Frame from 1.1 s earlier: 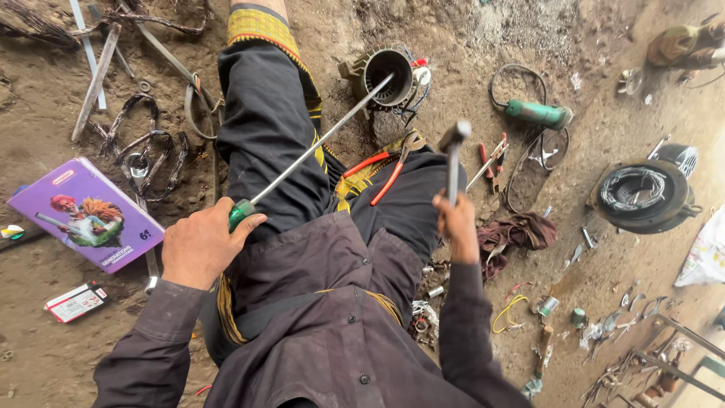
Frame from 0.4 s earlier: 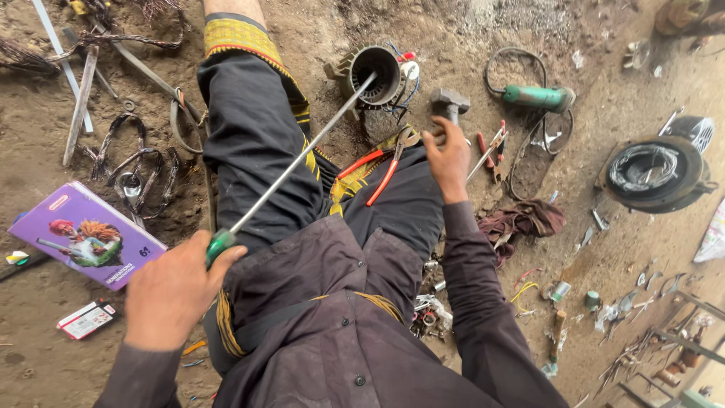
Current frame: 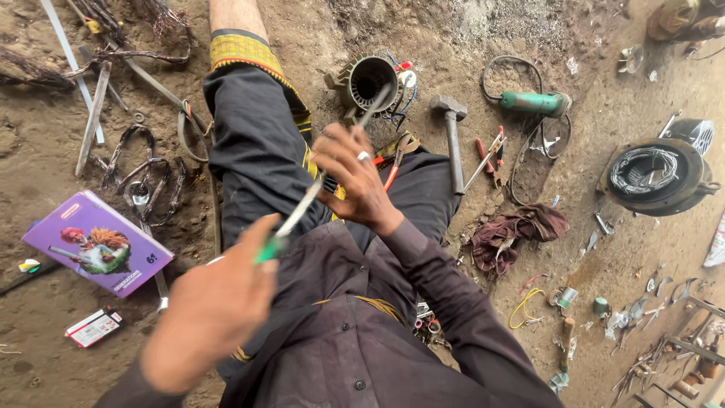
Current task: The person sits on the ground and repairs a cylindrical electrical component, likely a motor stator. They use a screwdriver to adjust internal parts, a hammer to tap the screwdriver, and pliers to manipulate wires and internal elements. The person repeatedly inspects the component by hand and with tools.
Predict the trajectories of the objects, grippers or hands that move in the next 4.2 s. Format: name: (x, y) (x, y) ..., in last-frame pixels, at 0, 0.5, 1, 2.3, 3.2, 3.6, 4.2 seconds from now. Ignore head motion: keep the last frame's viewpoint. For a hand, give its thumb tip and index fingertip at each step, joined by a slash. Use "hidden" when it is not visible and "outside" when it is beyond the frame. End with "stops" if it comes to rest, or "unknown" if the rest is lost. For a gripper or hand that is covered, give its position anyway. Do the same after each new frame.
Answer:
long green-handled screwdriver: (314, 190) (538, 58) outside outside (544, 32) (530, 30) (484, 74)
cylindrical motor stator: (376, 86) (376, 86) (382, 61) (379, 74) (381, 76) (379, 76) (373, 88)
left hand: (278, 262)/(275, 212) (341, 116)/(325, 100) (376, 79)/(329, 59) (361, 79)/(319, 61) (385, 111)/(351, 41) (381, 114)/(353, 40) (366, 115)/(348, 38)
right hand: (324, 191)/(329, 161) (535, 28)/(505, 60) outside outside (640, 40)/outside outside/(605, 7) (539, 27)/(527, 48)

